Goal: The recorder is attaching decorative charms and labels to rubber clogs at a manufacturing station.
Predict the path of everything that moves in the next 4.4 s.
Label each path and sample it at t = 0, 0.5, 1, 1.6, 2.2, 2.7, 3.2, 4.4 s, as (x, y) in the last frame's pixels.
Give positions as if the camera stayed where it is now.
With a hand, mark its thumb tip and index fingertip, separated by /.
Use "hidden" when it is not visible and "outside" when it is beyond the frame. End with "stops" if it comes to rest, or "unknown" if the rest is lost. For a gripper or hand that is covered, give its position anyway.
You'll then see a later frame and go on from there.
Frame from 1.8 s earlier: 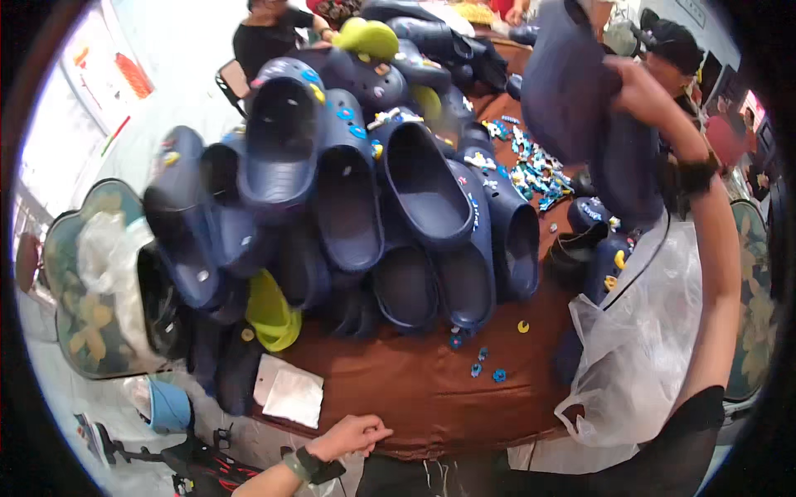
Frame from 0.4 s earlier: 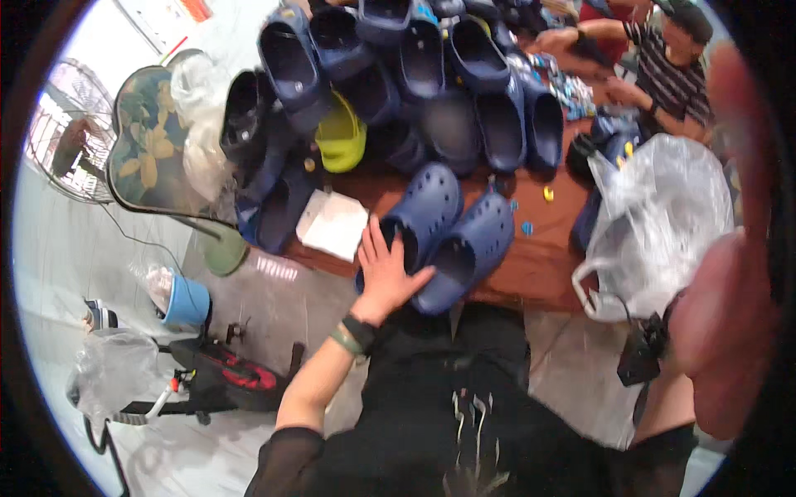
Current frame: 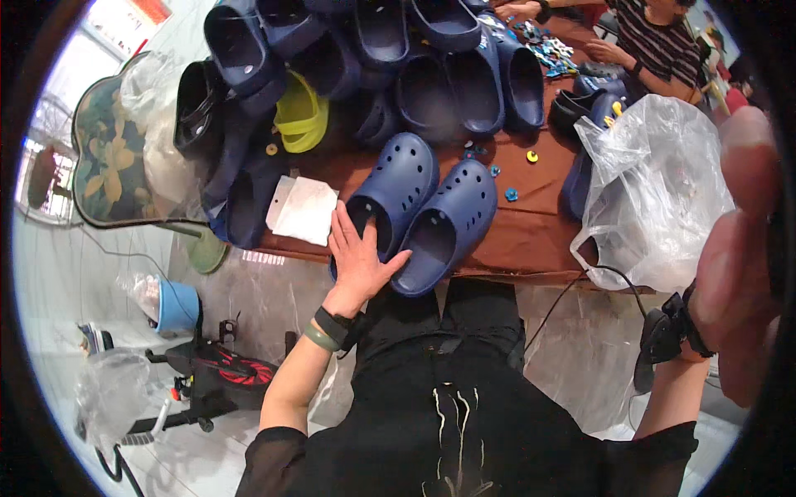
navy clog (left foot): (388, 199) (388, 199) (386, 197) (396, 195) (395, 201) (391, 206) (386, 217) (386, 217)
navy clog (right foot): (445, 226) (445, 226) (445, 230) (455, 229) (457, 235) (458, 231) (464, 237) (456, 243)
blue flower charm: (511, 195) (511, 195) (517, 201) (523, 208) (521, 207) (521, 207) (521, 207) (485, 219)
left hand: (404, 255)/(369, 217) (412, 264)/(375, 222) (408, 238)/(413, 221) (425, 237)/(427, 222) (436, 244)/(434, 222) (425, 241)/(422, 226) (473, 237)/(475, 220) (461, 239)/(465, 214)
right hand: (726, 345)/(762, 202) (531, 200)/(526, 193) (499, 196)/(484, 178) (524, 197)/(517, 186) (525, 196)/(528, 182) (537, 195)/(535, 178) (520, 204)/(522, 196) (486, 232)/(487, 219)

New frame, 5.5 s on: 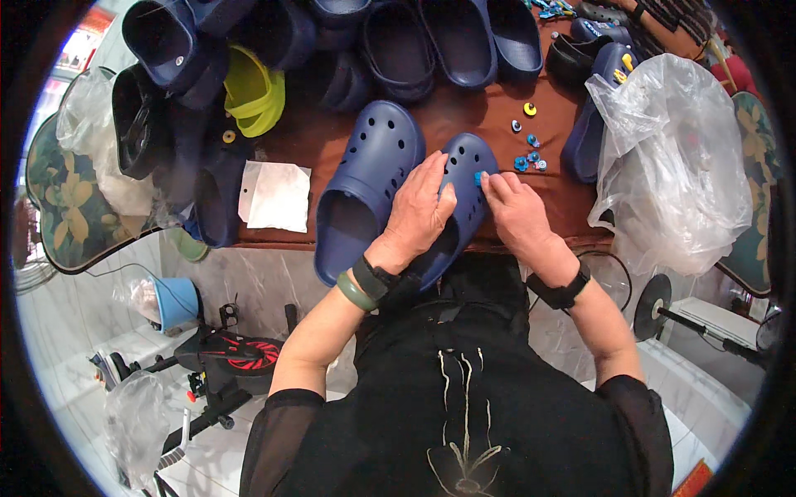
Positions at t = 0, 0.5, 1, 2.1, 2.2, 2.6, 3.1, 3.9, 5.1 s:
blue flower charm: (521, 163) (521, 163) hidden (518, 162) (516, 161) (511, 189) (473, 210) stops
pink and white candy charm: hidden hidden hidden hidden hidden (538, 163) (538, 163) (538, 163) (454, 154)
left hand: (449, 188)/(442, 156) (450, 186)/(441, 157) (452, 185)/(446, 157) (445, 186)/(437, 159) (446, 186)/(438, 159) (445, 185)/(437, 159) (444, 186)/(437, 160) (440, 185)/(431, 149) (434, 181)/(424, 143)
right hand: (495, 208)/(485, 178) (490, 186)/(491, 173) (479, 179)/(483, 171) (520, 167)/(523, 154) (517, 168)/(519, 154) (518, 190)/(514, 182) (480, 210)/(483, 198) (527, 175)/(529, 163) (474, 170)/(468, 155)

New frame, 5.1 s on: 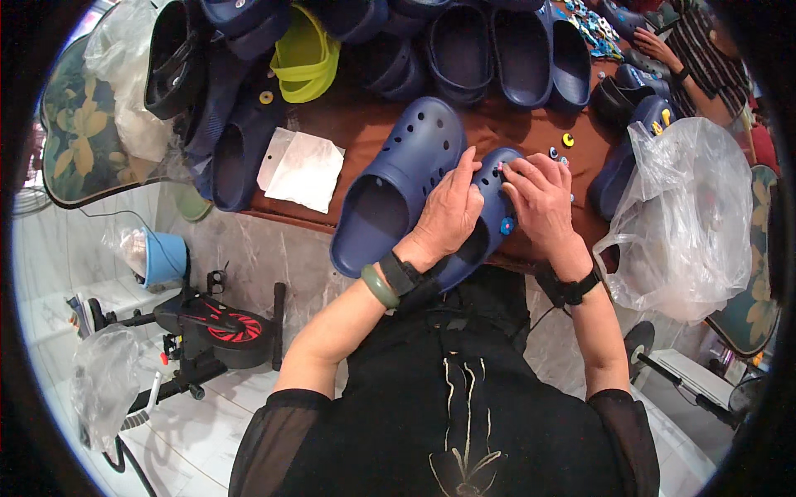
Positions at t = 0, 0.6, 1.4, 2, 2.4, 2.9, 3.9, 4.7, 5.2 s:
pink and white candy charm: hidden (570, 200) (540, 181) (480, 186) (478, 186) (482, 181) (482, 180) (485, 179) hidden
small oval eye charm: (562, 160) (562, 160) (562, 160) (562, 160) (562, 160) (559, 163) (515, 173) (520, 171) hidden
left hand: (471, 189)/(469, 148) (470, 191)/(470, 150) (462, 180)/(459, 140) (463, 181)/(456, 141) (460, 182)/(456, 140) (462, 183)/(459, 141) (466, 183)/(466, 143) (480, 180)/(478, 148) (487, 190)/(485, 160)
right hand: (510, 186)/(508, 170) (509, 182)/(507, 172) (539, 189)/(541, 178) (495, 197)/(488, 183) (493, 198)/(485, 182) (560, 170)/(560, 159) (518, 204)/(519, 184) (520, 176)/(523, 175) (504, 176)/(513, 161)

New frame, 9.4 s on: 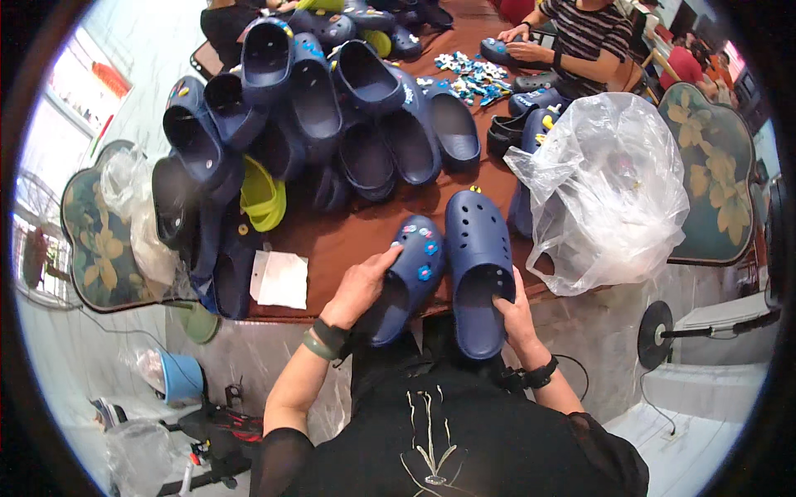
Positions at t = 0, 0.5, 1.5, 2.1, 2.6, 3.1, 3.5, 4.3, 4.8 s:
navy clog (left foot): (480, 271) (429, 264) (396, 283) (395, 292) (395, 290) (395, 269) stops
navy clog (right foot): (403, 278) (307, 270) stops
blue flower charm: (432, 247) (322, 238) stops
blue flower charm: (424, 273) (317, 262) stops
pink and white candy charm: (409, 229) (304, 225) stops
pink and white candy charm: (348, 246) (291, 242) stops
small oval eye charm: (425, 232) (317, 225) stops
blue and white Alice label charm: hidden hidden hidden hidden (484, 75) (456, 188) (451, 210) (430, 240) (419, 271)
left hand: (382, 277)/(398, 251) (373, 282)/(368, 244) (366, 293)/(370, 279) (364, 304)/(366, 292) (363, 301)/(367, 294) (366, 272)/(372, 259) (364, 268)/(361, 246) (390, 266)/(376, 246) (396, 268)/(381, 251)
right hand: (495, 300)/(505, 263) (440, 287)/(454, 265) (465, 80)/(476, 63) (463, 97)/(462, 83) (486, 77)/(484, 66) (461, 190)/(458, 179) (481, 201)/(477, 198) (438, 247)/(442, 245) (420, 290)/(422, 274)

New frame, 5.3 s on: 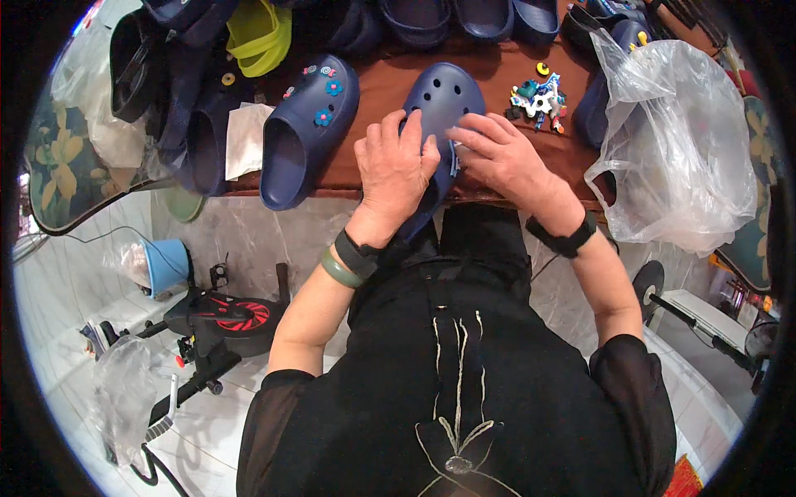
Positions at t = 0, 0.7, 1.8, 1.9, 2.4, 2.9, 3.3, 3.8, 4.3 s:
navy clog (left foot): (435, 134) (438, 135) (417, 143) (419, 144) (436, 136) stops
blue flower charm: (499, 138) (495, 136) (420, 108) (418, 106) (413, 106) (417, 103) stops
white figure charm: (540, 102) (540, 102) (540, 102) (540, 102) (540, 102) (540, 102) (544, 86) (525, 83) (439, 82)
left hand: (428, 143)/(416, 114) (415, 141)/(416, 110) (429, 149)/(387, 110) (429, 148)/(389, 109) (420, 147)/(396, 111) (420, 140)/(400, 107) (421, 140)/(404, 107) stops
right hand: (473, 164)/(462, 148) (501, 141)/(505, 129) (445, 113)/(429, 106) (449, 119)/(430, 110) (489, 111)/(485, 97) (548, 111)/(540, 95) (554, 101)/(546, 88) (526, 79)/(524, 73) (446, 79)/(448, 78)

